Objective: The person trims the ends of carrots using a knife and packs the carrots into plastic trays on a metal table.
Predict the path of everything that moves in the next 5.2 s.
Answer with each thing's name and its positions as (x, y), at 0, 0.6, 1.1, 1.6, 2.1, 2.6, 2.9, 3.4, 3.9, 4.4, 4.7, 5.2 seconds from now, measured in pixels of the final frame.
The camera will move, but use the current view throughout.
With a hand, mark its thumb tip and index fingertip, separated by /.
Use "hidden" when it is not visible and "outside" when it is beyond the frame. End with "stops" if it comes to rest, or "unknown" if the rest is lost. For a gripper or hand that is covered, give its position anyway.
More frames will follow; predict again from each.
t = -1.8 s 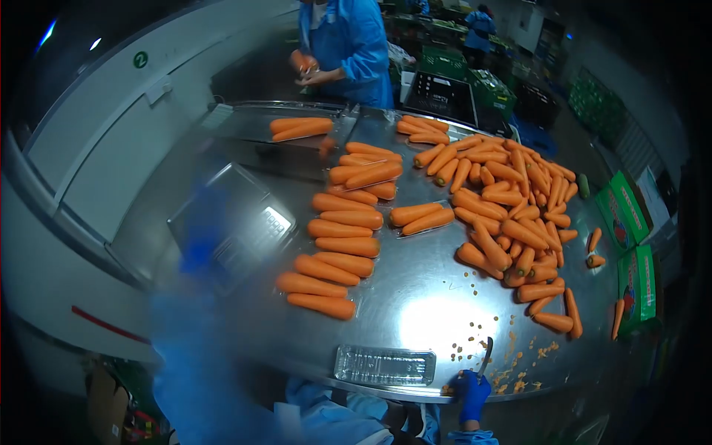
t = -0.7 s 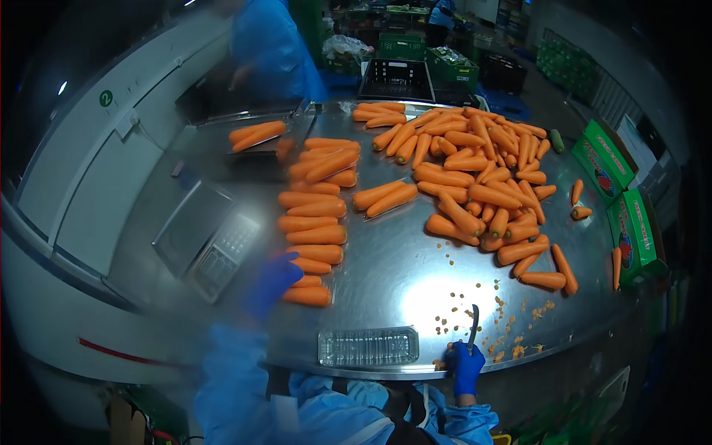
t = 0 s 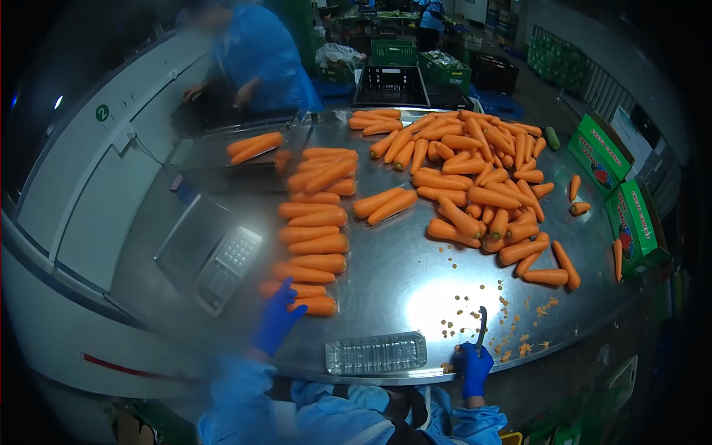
curved knife: (482, 332) (481, 332) (482, 331) (485, 333) (484, 333) (483, 333) (482, 333) (481, 333) (477, 332) (468, 335) (520, 313) (528, 313)
clear plastic tray: hidden hidden hidden hidden hidden hidden (379, 306) (393, 260) (408, 261) hidden hidden hidden
clear plastic tray: hidden hidden hidden hidden hidden hidden (386, 320) (399, 308) (399, 308) hidden hidden hidden
left hand: (302, 309)/(291, 281) (204, 202)/(183, 186) (373, 350)/(375, 327) (364, 344)/(364, 335) (368, 345)/(372, 333) (365, 340)/(370, 330) (371, 304)/(374, 299) (370, 266)/(370, 263) (390, 304)/(395, 292) (383, 302)/(386, 295) (382, 304)/(387, 294) (480, 303)/(484, 295)
right hand: (466, 347)/(464, 348) (466, 346)/(463, 347) (466, 344)/(464, 345) (470, 346)/(467, 349) (472, 343)/(468, 345) (471, 344)/(469, 344) (471, 344)/(468, 344) (472, 344)/(468, 345) (471, 343)/(466, 345) (465, 347)/(460, 351) (515, 322)/(512, 321) (561, 279)/(571, 258)

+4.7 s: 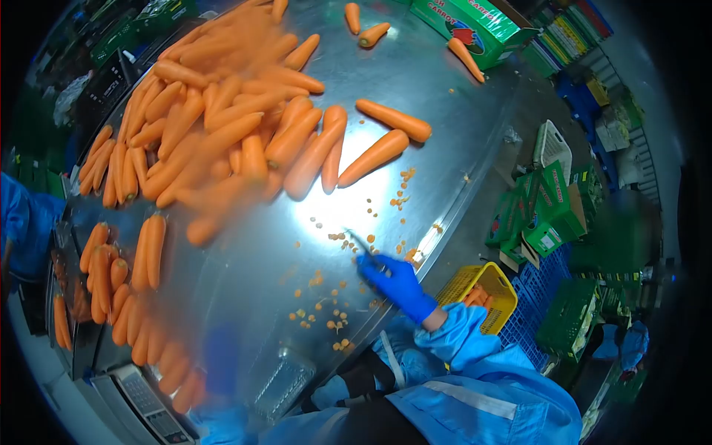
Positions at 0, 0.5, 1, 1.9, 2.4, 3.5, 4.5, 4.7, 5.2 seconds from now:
curved knife: (365, 248) (378, 235) (390, 223) (404, 283) (381, 330) (356, 347) (336, 325) (295, 310) (228, 292)
carrot: (374, 157) (371, 158) (367, 245) (317, 310) hidden (323, 349) (268, 342) (247, 330) (208, 313)
carrot: (395, 119) (395, 119) (395, 119) (356, 285) (304, 356) (336, 370) (264, 369) (251, 357) (172, 299)
left hand: (235, 343)/(229, 331) (302, 286)/(300, 268) (346, 230)/(358, 226) (292, 292)/(307, 281) (320, 362)/(289, 320) (350, 377)/(329, 340) (227, 371)/(229, 313) (203, 346)/(209, 316) (179, 304)/(161, 288)
right hand: (365, 270)/(362, 263) (398, 148)/(392, 115) (394, 260)/(396, 235) (388, 315)/(386, 316) (370, 360)/(368, 348) (379, 348)/(379, 338) (323, 363)/(315, 320) (285, 352)/(281, 313) (213, 307)/(229, 306)

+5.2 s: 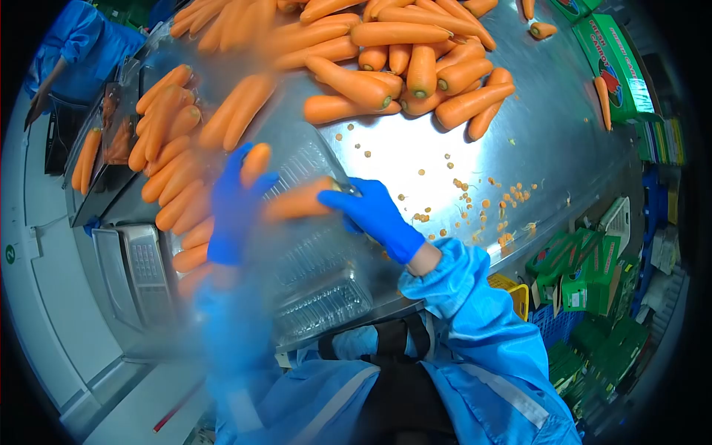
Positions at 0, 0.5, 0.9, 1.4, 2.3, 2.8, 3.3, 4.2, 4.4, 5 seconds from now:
curved knife: (345, 187) (375, 176) (392, 201) (423, 224) (405, 247) (428, 179) (452, 194) (491, 219) (500, 235) (452, 298)
clear plastic tray: (294, 175) (294, 175) (305, 197) (303, 199) (269, 163) stops
clear plastic tray: (308, 256) (308, 256) (308, 256) (308, 256) (321, 246) (328, 231) (317, 235) stops
carrot: (300, 200) (301, 171) (318, 187) (312, 192) (280, 163) stops
carrot: (254, 169) (281, 162) (300, 174) (288, 185) (257, 154) stops
carrot: (350, 83) (350, 83) (350, 83) (350, 83) (350, 83) (350, 83) (349, 78) (451, 191) (454, 205) (417, 249)
carrot: (346, 108) (346, 108) (346, 108) (346, 108) (346, 108) (346, 108) (346, 108) (366, 109) (362, 99) (390, 173)
left hand: (268, 176)/(249, 150) (316, 203)/(275, 146) (319, 215)/(290, 157) (298, 228)/(255, 186) (307, 251)/(302, 228) (335, 180)/(331, 156) (368, 170)/(369, 150) (362, 119)/(368, 91) (360, 120)/(351, 93) (438, 257)/(408, 212)
right hand: (321, 196)/(331, 203) (366, 208)/(358, 199) (386, 232)/(377, 223) (413, 252)/(408, 239) (400, 277)/(397, 261) (423, 212)/(434, 179) (367, 107)/(380, 67) (481, 239)/(442, 223) (484, 260)/(455, 234) (423, 306)/(459, 264)

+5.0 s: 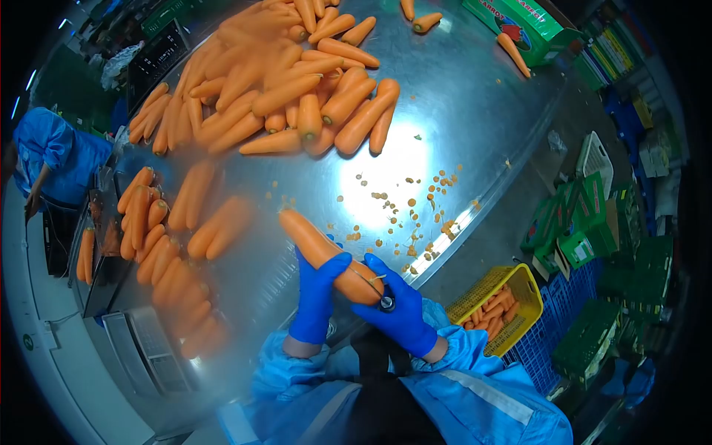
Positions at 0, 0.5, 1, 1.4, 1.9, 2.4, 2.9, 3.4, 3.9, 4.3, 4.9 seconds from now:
curved knife: (379, 291) (378, 280) (423, 248) (374, 270) (429, 217) (345, 312) (318, 258) (320, 261) (365, 264) (359, 265) (370, 261)
clear plastic tray: (274, 289) (274, 289) (274, 289) (274, 289) (274, 289) (274, 289) (274, 289) (274, 289) (277, 288) (273, 286) (177, 282)
carrot: (332, 258) (343, 282) (349, 289) (361, 296) (300, 290) (274, 298) (232, 286) (264, 273) (265, 273) (255, 283) (161, 274)
carrot: (297, 205) (331, 262) (342, 266) (352, 274) (329, 271) (292, 274) (291, 294) (279, 282) (279, 281) (275, 284) (172, 278)
left hand: (343, 258)/(318, 232) (359, 295)/(333, 246) (364, 302)/(344, 250) (372, 307)/(356, 258) (290, 266)/(323, 236) (257, 274)/(285, 237) (244, 296)/(224, 281) (289, 306)/(253, 272) (287, 303)/(251, 264) (282, 301)/(254, 266) (182, 296)/(152, 271)
right hand: (355, 306)/(373, 259) (402, 281)/(401, 268) (418, 252)/(420, 240) (399, 271)/(396, 259) (411, 243)/(404, 238) (319, 319)/(327, 272) (309, 297)/(315, 270) (321, 289)/(320, 275) (360, 288)/(357, 279) stops

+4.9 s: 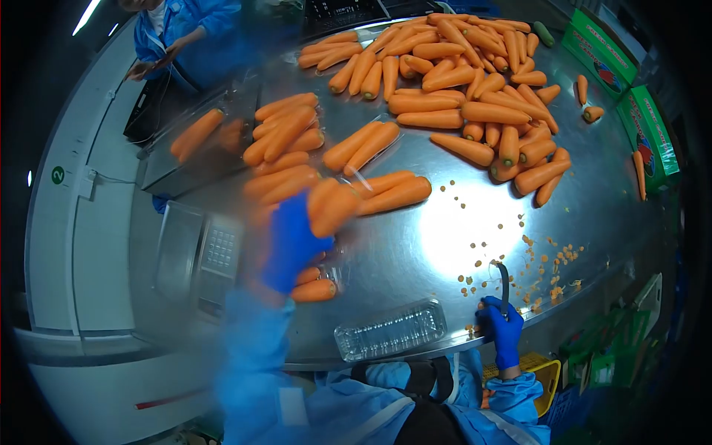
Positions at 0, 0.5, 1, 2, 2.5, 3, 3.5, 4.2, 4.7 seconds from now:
curved knife: (505, 289) (502, 288) (501, 290) (498, 293) (497, 289) (498, 287) (495, 288) (542, 387) (562, 384)
clear plastic tray: (323, 217) (289, 189) (283, 180) (275, 190) stops
carrot: (318, 200) (282, 179) (278, 167) hidden hidden hidden hidden hidden hidden
carrot: (335, 211) (293, 185) (289, 179) hidden hidden hidden hidden (280, 191) (280, 191)
carrot: (288, 135) (288, 135) (288, 135) (288, 125) (307, 172) (309, 196) (373, 240) (547, 361) hidden
left hand: (332, 234)/(310, 191) (288, 206)/(271, 172) (279, 172)/(264, 157) (280, 131)/(273, 120) (292, 169)/(305, 164) (297, 189)/(306, 180) (362, 243)/(368, 230) (518, 332)/(522, 320) (469, 252)/(471, 245)
right hand: (489, 309)/(489, 300) (490, 308)/(489, 300) (490, 309)/(489, 301) (489, 307)/(489, 299) (489, 308)/(488, 301) (488, 307)/(489, 300) (477, 311)/(473, 298) (539, 382)/(529, 370) (551, 380)/(550, 375)

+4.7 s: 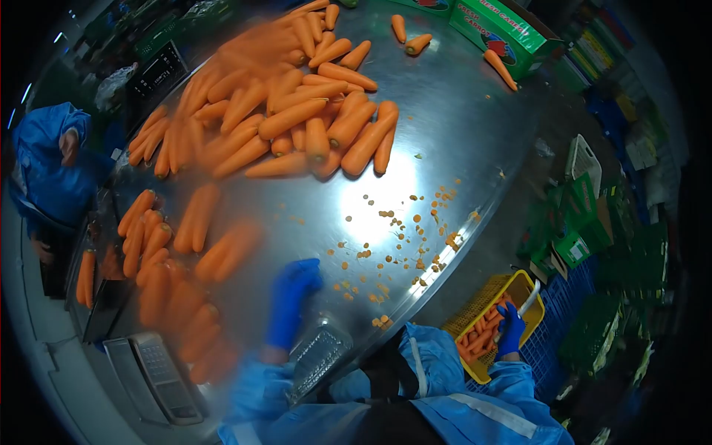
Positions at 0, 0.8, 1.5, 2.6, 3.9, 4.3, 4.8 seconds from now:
curved knife: (526, 304) (406, 268) (384, 293) (381, 290) (357, 312) (361, 304) (354, 305)
carrot: (278, 166) (281, 169) (329, 294) (335, 325) (311, 321) (313, 317) (304, 320)
left hand: (310, 273)/(313, 262) (266, 162)/(274, 175) (339, 308)/(335, 290) (342, 326)/(345, 314) (248, 279)/(284, 286) (259, 287)/(276, 268) (274, 315)/(263, 269)
right hand: (511, 307)/(507, 303) (394, 285)/(389, 274) (399, 303)/(395, 286) (376, 315)/(371, 309) (351, 329)/(334, 343) (353, 321)/(332, 329) (351, 319)/(327, 330)

